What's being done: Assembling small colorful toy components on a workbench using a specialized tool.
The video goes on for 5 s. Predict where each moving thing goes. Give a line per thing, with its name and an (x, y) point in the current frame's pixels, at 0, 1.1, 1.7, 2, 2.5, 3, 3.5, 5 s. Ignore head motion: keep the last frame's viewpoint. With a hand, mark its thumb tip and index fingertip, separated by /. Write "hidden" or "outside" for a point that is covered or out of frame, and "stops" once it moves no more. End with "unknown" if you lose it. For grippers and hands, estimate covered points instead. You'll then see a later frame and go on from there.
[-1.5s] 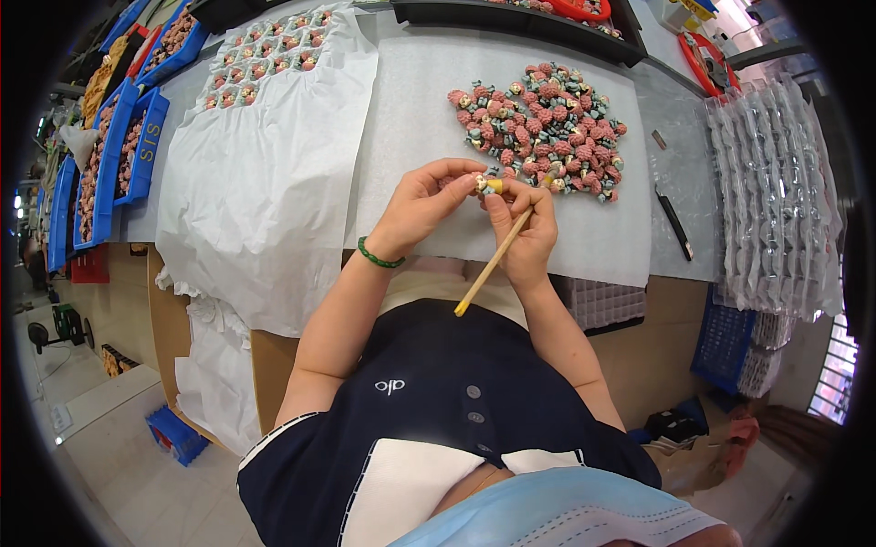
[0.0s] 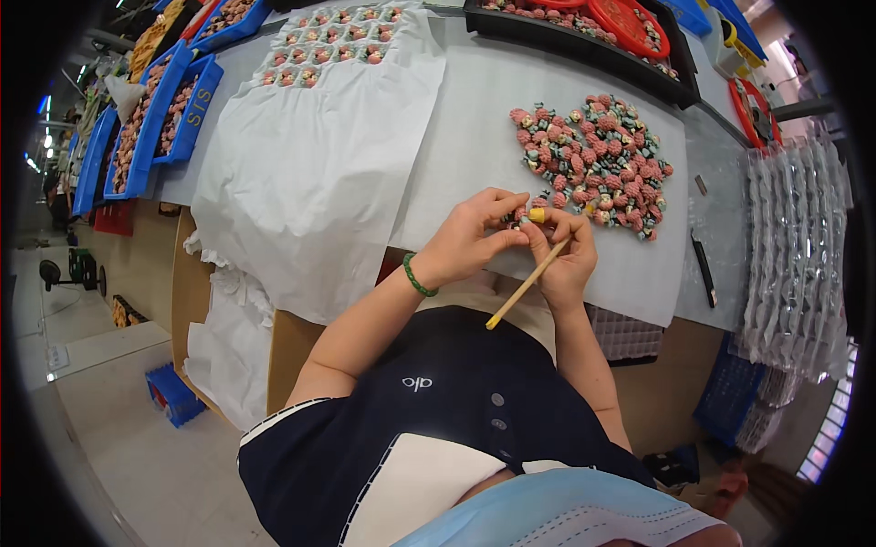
wooden brush with yellow ends: (535, 273) (563, 267) (600, 282) (590, 281) (550, 274) (644, 253) (633, 271) (562, 279)
pink-headed toy figurine: (523, 216) hidden (359, 67) stops
pink-headed toy figurine: hidden (559, 191) (559, 199) (560, 203) (541, 217) (538, 214) (522, 205) (511, 221)
left hand: (517, 236)/(529, 200) (377, 70)/(344, 55) (572, 202)/(583, 187) (554, 200)/(563, 190) (531, 213)/(544, 197) (528, 210)/(540, 196) (516, 200)/(527, 188) (519, 208)/(537, 197)
right hand: (528, 227)/(553, 233) (556, 217)/(574, 227) (601, 231)/(618, 242) (592, 229)/(611, 240) (545, 239)/(566, 244) (603, 230)/(574, 227) (616, 214)/(596, 216) (544, 230)/(568, 237)

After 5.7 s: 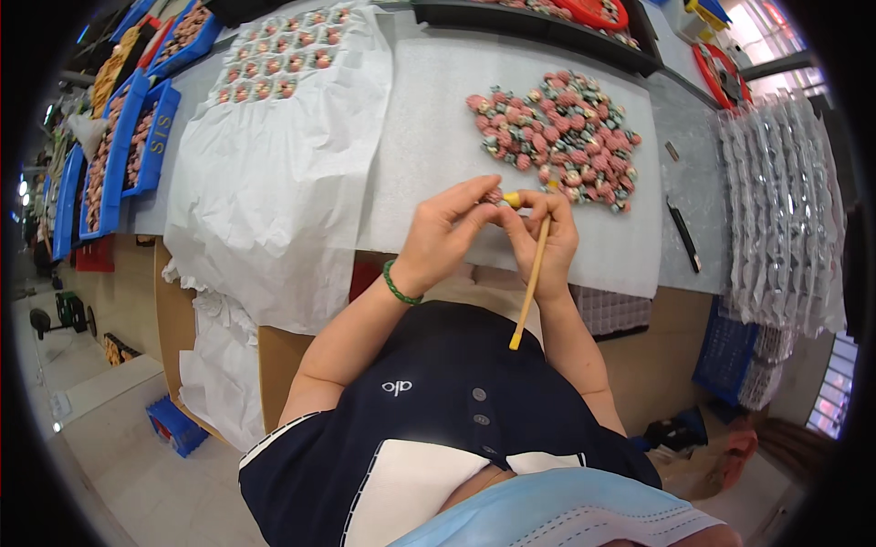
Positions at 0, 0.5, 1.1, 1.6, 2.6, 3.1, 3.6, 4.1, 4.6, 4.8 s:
wooden brush with yellow ends: (535, 267) (537, 277) (544, 260) (561, 272) (541, 253) (619, 196) (599, 194) (594, 224) (557, 171) (540, 151)
pink-headed toy figurine: (389, 128) (331, 73) (327, 72) stops
pink-headed toy figurine: (476, 103) (476, 103) (476, 103) (488, 106) (507, 194) (502, 196) (499, 200) (499, 197) (493, 192) (470, 202)
left hand: (489, 212)/(493, 178) (335, 73)/(323, 56) (363, 68)/(319, 48) (508, 108)/(509, 84) (503, 184)/(516, 172) (497, 182)/(509, 174) (493, 176)/(504, 181) (486, 176)/(504, 180) (475, 177)/(495, 177) (467, 180)/(490, 177)
right hand: (506, 211)/(531, 214) (512, 218)/(530, 224) (518, 204)/(536, 210) (537, 216)/(554, 222) (517, 206)/(546, 210) (560, 181)/(532, 193) (522, 180)/(513, 189) (528, 188)/(517, 196) (526, 121)/(547, 113) (512, 117)/(530, 110)

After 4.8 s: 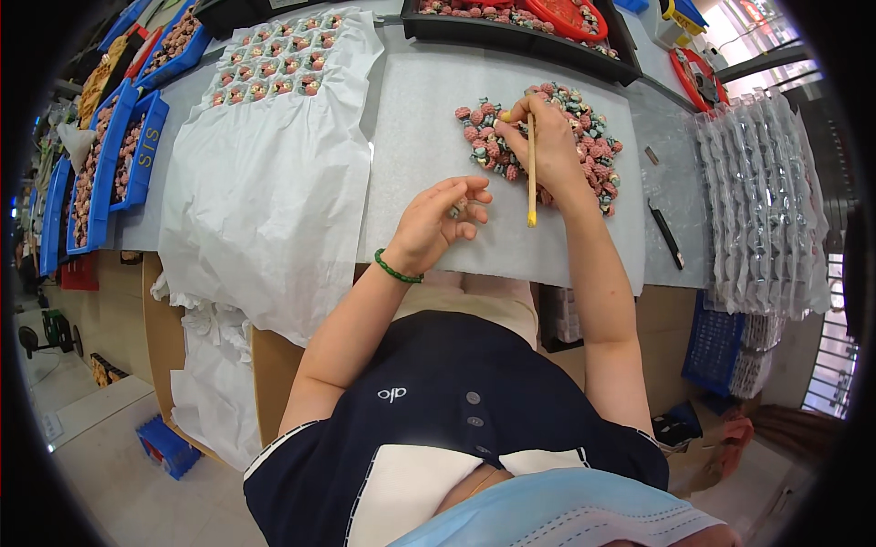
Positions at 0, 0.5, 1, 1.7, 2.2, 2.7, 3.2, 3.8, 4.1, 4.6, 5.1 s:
wooden brush with yellow ends: (531, 157) (535, 176) (532, 252) (531, 248) (569, 237) (539, 252) (481, 252) (523, 205) (561, 212) (589, 230) (574, 215)
pink-headed toy figurine: (458, 209) (454, 221) (461, 216) (470, 210) (465, 208) (460, 206) (164, 119) (201, 94) (224, 81) stops
pink-headed toy figurine: hidden hidden (485, 199) (490, 195) (511, 180) hidden hidden hidden hidden hidden hidden
pink-headed toy figurine: (463, 114) (463, 114) (463, 114) (463, 114) (463, 114) (463, 114) (463, 114) (463, 114) (463, 114) (472, 118) (497, 173)
left hand: (465, 188)/(485, 184) (467, 190)/(483, 189) (470, 188)/(482, 196) (481, 186)/(491, 182) (506, 182)/(506, 150) (471, 219)/(479, 174) (172, 115)/(166, 107) (226, 87)/(204, 86) (413, 37)/(407, 31) (514, 97)/(512, 88) (532, 136)/(535, 128)
right hand: (504, 126)/(521, 119) (501, 133)/(521, 132) (500, 199)/(519, 200) (498, 209)/(530, 205) (525, 199)/(554, 193) (500, 195)/(523, 197) (442, 203)/(458, 201) (486, 167)/(504, 160) (528, 168)/(544, 166) (565, 178)/(558, 171) (544, 162)/(551, 145)

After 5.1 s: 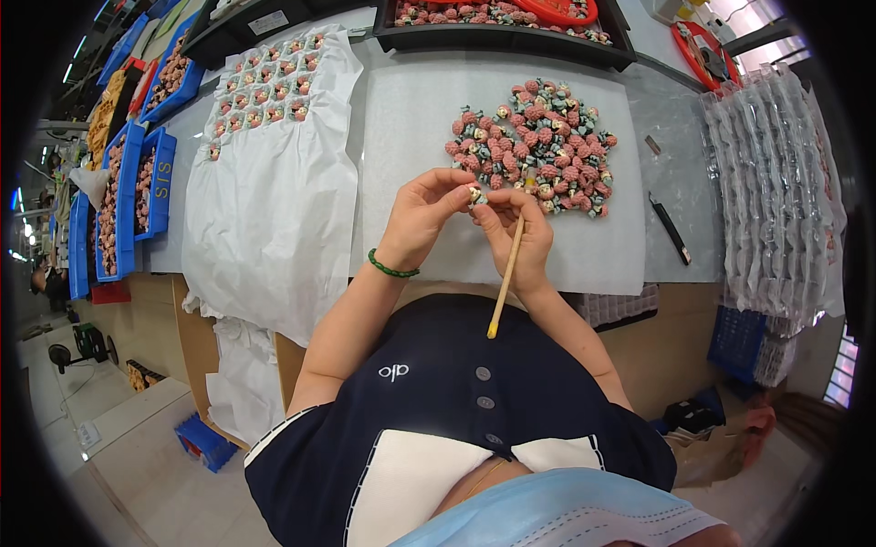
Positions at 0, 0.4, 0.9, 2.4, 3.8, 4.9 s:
wooden brush with yellow ends: (512, 260) (508, 244) (558, 196) (477, 213) (550, 179) (519, 248)
pink-headed toy figurine: hidden hidden hidden (444, 171) (456, 208) (443, 200)
left hand: (465, 190)/(471, 177) (446, 189)/(459, 172) (453, 201)/(466, 184) (428, 189)/(435, 173) (449, 209)/(465, 189) (436, 201)/(447, 174)
right hand: (481, 211)/(489, 192) (519, 203)/(521, 163) (502, 187)/(488, 202) (457, 183)/(477, 183) (492, 186)/(473, 201) (462, 212)/(481, 202)

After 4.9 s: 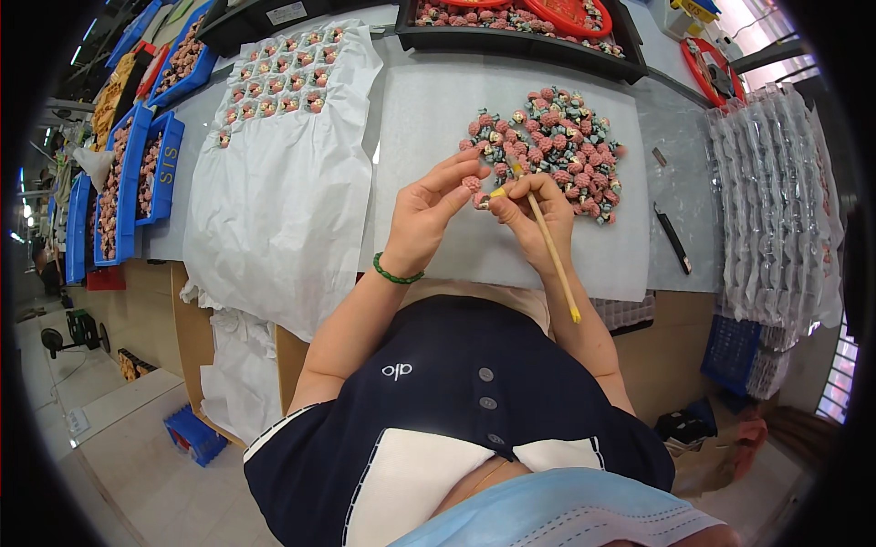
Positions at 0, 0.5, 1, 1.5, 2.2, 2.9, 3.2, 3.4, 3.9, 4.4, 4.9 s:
wooden brush with yellow ends: (546, 239) (509, 249) (451, 271) (455, 276) (515, 265) (525, 255) (520, 258) (503, 255) (470, 208) (464, 213) (501, 240)
pink-headed toy figurine: hidden hidden (354, 166) (291, 150) (241, 140) stops
pink-headed toy figurine: (475, 190) (444, 202) hidden hidden hidden hidden hidden hidden hidden hidden hidden
pink-headed toy figurine: hidden hidden hidden (470, 182) (470, 182) (486, 201) (484, 203) (480, 200) (432, 190) hidden hidden
pink-headed toy figurine: hidden hidden hidden hidden (471, 159) (471, 159) (471, 159) (471, 159) (466, 168) (461, 178) (455, 189)
left hand: (468, 190)/(480, 165) (433, 205)/(443, 186) (331, 186)/(322, 156) (234, 138)/(222, 138) (429, 160)/(452, 140) (477, 193)/(487, 183) (468, 197)/(477, 182) (458, 197)/(469, 178) (412, 183)/(424, 168) (425, 189)/(432, 177) (431, 188)/(446, 179)
right hand: (494, 202)/(512, 195) (453, 204)/(472, 201) (405, 226)/(421, 226) (417, 241)/(431, 239) (485, 218)/(501, 211) (494, 214)/(505, 204) (489, 213)/(503, 207) (481, 213)/(499, 208) (463, 176)/(456, 169) (454, 180)/(460, 176) (461, 190)/(478, 192)

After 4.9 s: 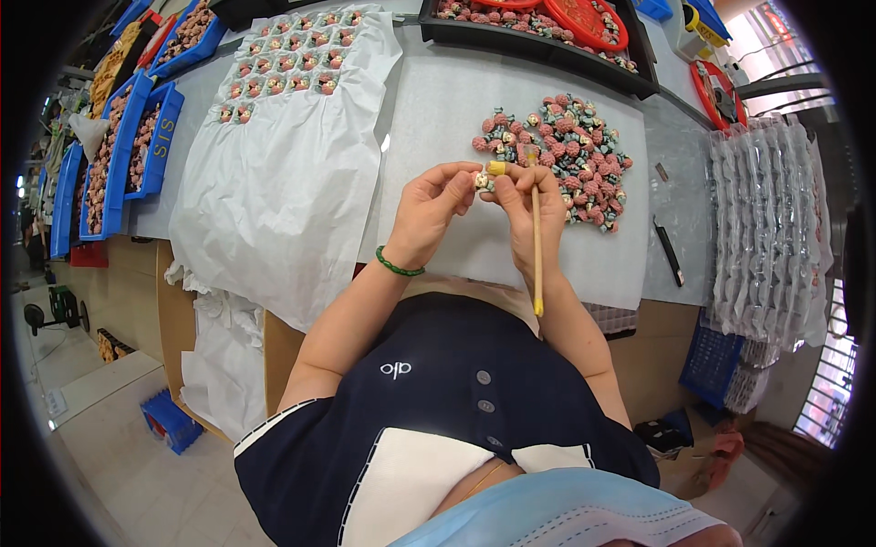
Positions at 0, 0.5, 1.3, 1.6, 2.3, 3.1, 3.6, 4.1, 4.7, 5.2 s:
wooden brush with yellow ends: (537, 235) (533, 253) (551, 252) (530, 254) (513, 253) (504, 259) stops
pink-headed toy figurine: (483, 181) (490, 195) (485, 195) (489, 198) (484, 198) (485, 209) (479, 201) (485, 205) stops
left hand: (469, 176)/(482, 169) (477, 185)/(492, 179) (477, 182)/(489, 177) (478, 181)/(487, 181) (480, 178)/(483, 194) (482, 195)/(481, 204) (473, 187)/(481, 194) (479, 190)/(478, 197) (475, 190)/(476, 198) (470, 197)/(477, 195)
right hand: (501, 181)/(517, 185) (501, 205)/(522, 206) (530, 200)/(540, 186) (497, 214)/(516, 200) (483, 216)/(504, 207) (482, 220)/(499, 217) (476, 227)/(498, 216) (485, 218)/(505, 212) stops

